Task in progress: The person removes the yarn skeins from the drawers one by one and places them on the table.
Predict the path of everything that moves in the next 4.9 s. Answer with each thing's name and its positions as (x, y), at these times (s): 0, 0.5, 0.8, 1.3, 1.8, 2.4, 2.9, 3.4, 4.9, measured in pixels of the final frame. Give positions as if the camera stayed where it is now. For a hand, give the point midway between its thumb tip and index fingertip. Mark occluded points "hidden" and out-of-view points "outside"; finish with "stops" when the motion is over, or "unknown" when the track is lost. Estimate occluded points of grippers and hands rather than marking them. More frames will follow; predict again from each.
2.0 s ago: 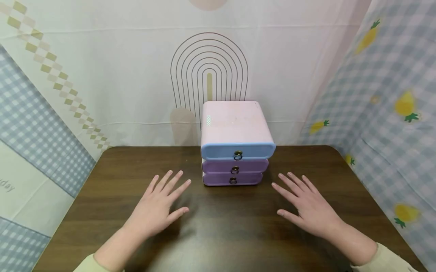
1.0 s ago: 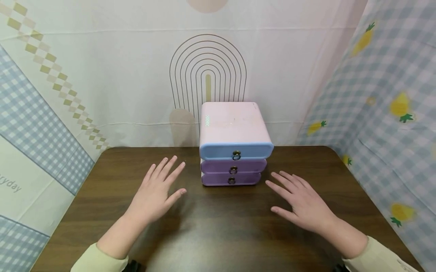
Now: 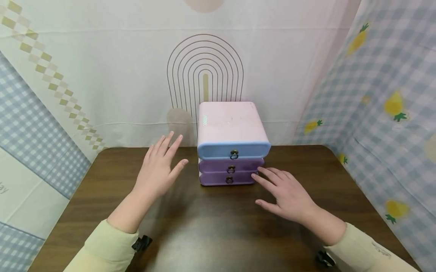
left hand: (187, 149) (194, 139) (197, 133) (199, 127) unknown
right hand: (256, 187) (251, 179) (250, 174) (247, 170) (240, 166) (238, 164) stops

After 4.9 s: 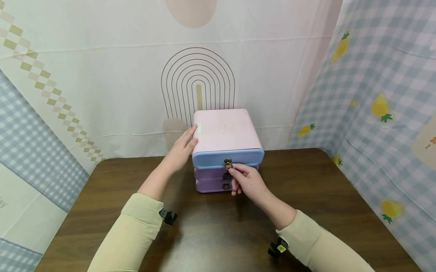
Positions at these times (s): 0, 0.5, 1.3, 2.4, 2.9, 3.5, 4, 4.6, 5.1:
blue plastic drawer with ring pull: (228, 159) (228, 162) (230, 172) (233, 184) (234, 192) stops
neon green yarn ball: hidden hidden (247, 149) (249, 154) (254, 162) (255, 180) stops
coral orange yarn skein: hidden hidden (210, 154) (212, 162) (212, 167) stops
right hand: (229, 168) (230, 172) (231, 183) (235, 195) (236, 202) (237, 203) (248, 205) (257, 198) (265, 186)

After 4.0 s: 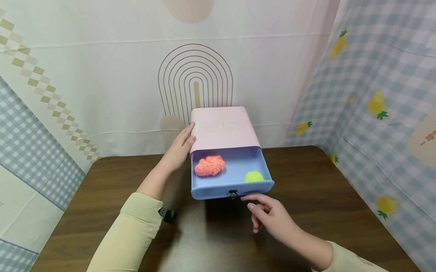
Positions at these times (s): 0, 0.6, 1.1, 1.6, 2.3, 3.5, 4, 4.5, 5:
right hand: (246, 203) (256, 196) (263, 184) (262, 174) (257, 173) (256, 179) stops

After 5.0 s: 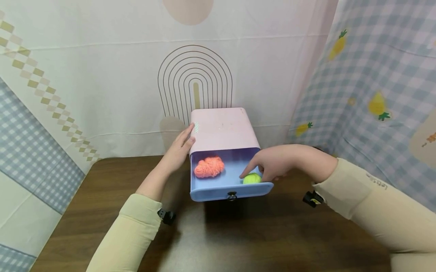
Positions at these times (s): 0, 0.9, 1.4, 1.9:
neon green yarn ball: (252, 181) (248, 177) (251, 168) (265, 154)
right hand: (254, 180) (249, 177) (251, 169) (265, 157)

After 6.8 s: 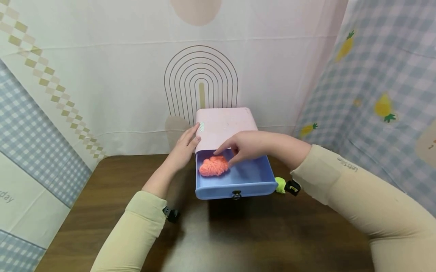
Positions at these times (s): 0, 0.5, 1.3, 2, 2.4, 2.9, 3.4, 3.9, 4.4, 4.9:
coral orange yarn skein: (214, 166) (214, 166) (214, 167) (215, 161) (223, 150) (253, 139) (283, 150) (297, 173) (299, 180) (298, 184)
right hand: (223, 162) (219, 166) (218, 169) (220, 163) (228, 151) (257, 141) (286, 151) (300, 173) (302, 181) (301, 183)

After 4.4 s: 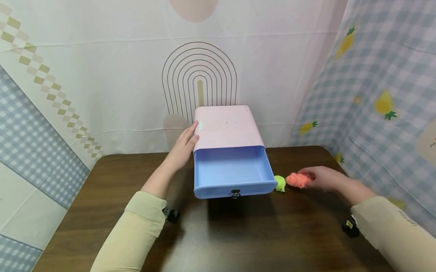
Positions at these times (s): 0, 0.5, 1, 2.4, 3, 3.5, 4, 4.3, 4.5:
right hand: (302, 180) (301, 183) (303, 181) (289, 176) (276, 194) (256, 207) (246, 204) (242, 204) (238, 204)

